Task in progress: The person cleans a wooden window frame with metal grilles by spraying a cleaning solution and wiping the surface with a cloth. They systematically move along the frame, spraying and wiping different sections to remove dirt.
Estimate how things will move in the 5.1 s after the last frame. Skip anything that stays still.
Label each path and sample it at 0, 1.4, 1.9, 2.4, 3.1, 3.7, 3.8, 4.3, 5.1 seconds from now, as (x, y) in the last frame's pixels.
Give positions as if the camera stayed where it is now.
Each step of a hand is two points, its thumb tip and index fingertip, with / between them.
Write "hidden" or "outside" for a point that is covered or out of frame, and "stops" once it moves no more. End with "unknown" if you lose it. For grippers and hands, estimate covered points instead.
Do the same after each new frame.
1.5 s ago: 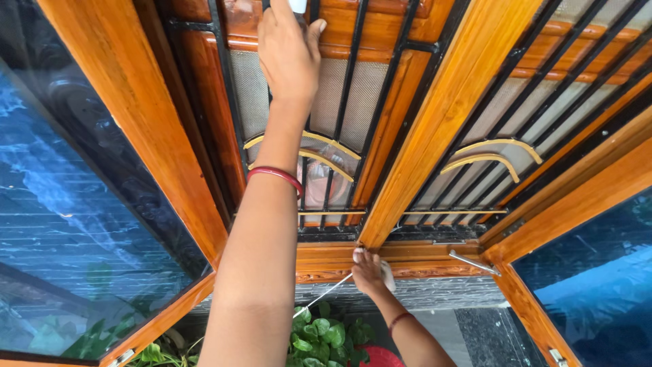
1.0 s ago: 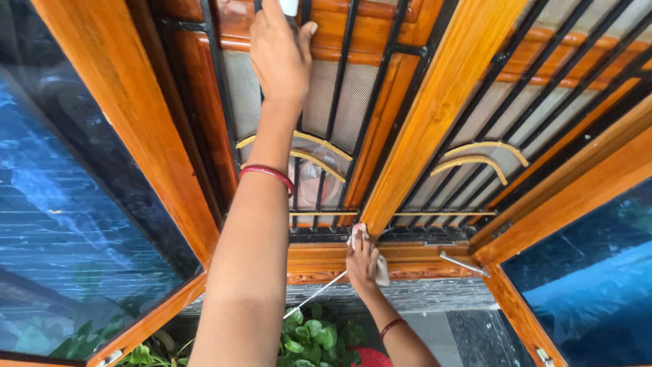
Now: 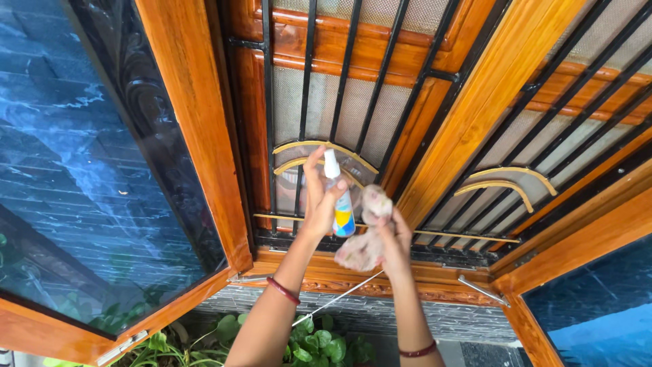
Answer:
small spray bottle: (339, 196) (304, 199) (272, 194) (266, 185) (244, 205) (256, 208) (260, 209) stops
white and pink cloth: (367, 230) (373, 241) (366, 243) (356, 168) (304, 102) (305, 130) (306, 133) (344, 76) (328, 124)
left hand: (345, 183)/(324, 147) (315, 195)/(307, 182) (281, 180)/(265, 170) (274, 170)/(255, 161) (255, 193)/(238, 184) (269, 199)/(252, 184) (270, 199)/(254, 185) stops
right hand: (380, 218)/(381, 200) (390, 233)/(392, 218) (383, 234)/(387, 219) (362, 177)/(382, 156) (293, 107)/(320, 92) (300, 136)/(315, 128) (302, 143)/(317, 129) (323, 82)/(360, 72) (319, 126)/(342, 119)

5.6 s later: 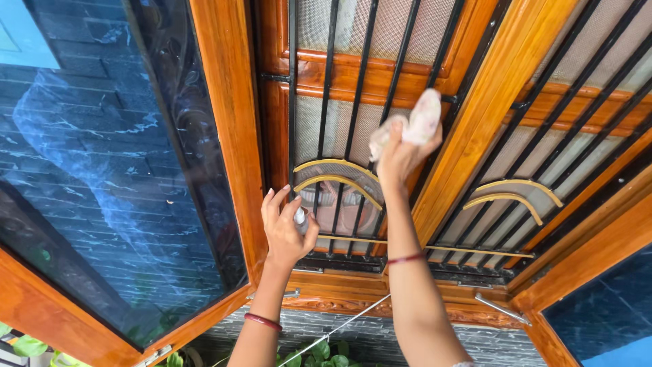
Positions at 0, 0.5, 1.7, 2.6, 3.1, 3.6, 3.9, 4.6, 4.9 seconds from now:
small spray bottle: (301, 219) (313, 195) (394, 150) (412, 145) (422, 142) (403, 177) (402, 176) (411, 189) (405, 198)
white and pink cloth: (410, 126) (382, 125) (480, 154) (482, 148) (484, 149) (484, 149) (487, 149) (519, 208) (521, 212)
left hand: (309, 212)/(298, 197) (322, 193)/(311, 173) (402, 148)/(399, 124) (416, 132)/(417, 102) (424, 136)/(429, 106) (408, 171)/(387, 126) (407, 173)/(385, 137) (419, 187)/(410, 153) (413, 195)/(410, 169)
right hand: (394, 126)/(423, 114) (372, 126)/(396, 120) (476, 141)/(498, 128) (478, 140)/(500, 126) (479, 141)/(499, 126) (478, 141)/(503, 127) (482, 141)/(502, 130) (528, 204)/(547, 197) (531, 211)/(552, 204)

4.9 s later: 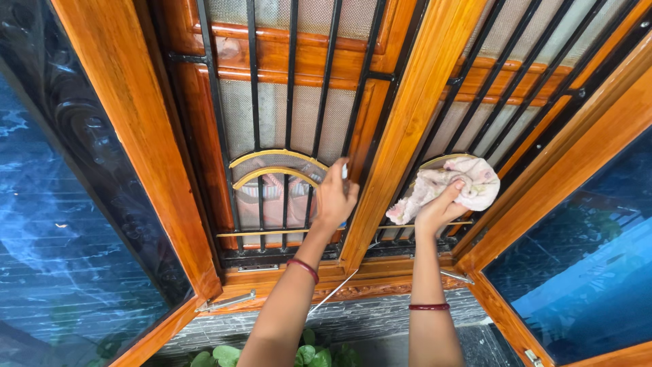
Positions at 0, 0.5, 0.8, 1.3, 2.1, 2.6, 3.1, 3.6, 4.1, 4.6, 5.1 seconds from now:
small spray bottle: (344, 186) (326, 203) (292, 204) (264, 199) (259, 197) stops
white and pink cloth: (450, 186) (437, 114) (382, 87) (372, 131) (361, 188) (370, 129) (357, 187) (347, 211) (343, 239) (362, 117) (351, 151)
left hand: (352, 182)/(346, 155) (334, 204)/(325, 183) (300, 205)/(281, 185) (271, 202)/(261, 187) (265, 205)/(257, 189) stops
right hand: (458, 183)/(476, 174) (431, 118)/(472, 103) (381, 103)/(377, 85) (358, 148)/(367, 133) (360, 196)/(350, 181) (364, 151)/(365, 124) (344, 199)/(350, 181) (338, 223)/(343, 207) (343, 232)/(345, 235) (363, 119)/(370, 88) (341, 169)/(346, 149)

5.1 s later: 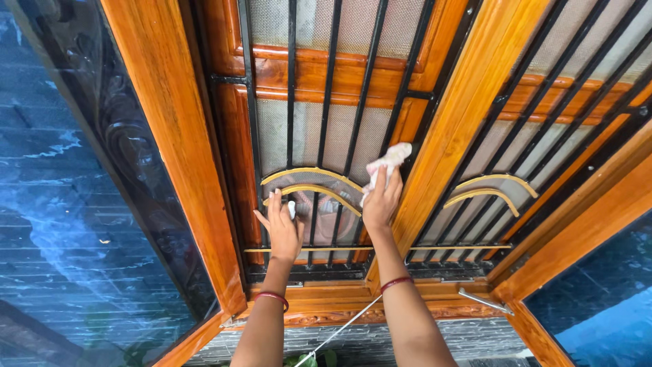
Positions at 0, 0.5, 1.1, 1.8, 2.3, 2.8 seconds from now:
white and pink cloth: (386, 167) (375, 205) (362, 236) (383, 126) (370, 170) (365, 186)
right hand: (375, 185)/(382, 165) (367, 221)/(372, 206) (361, 251)/(360, 232) (383, 126)/(405, 109) (369, 172)/(387, 162) (364, 191)/(379, 183)

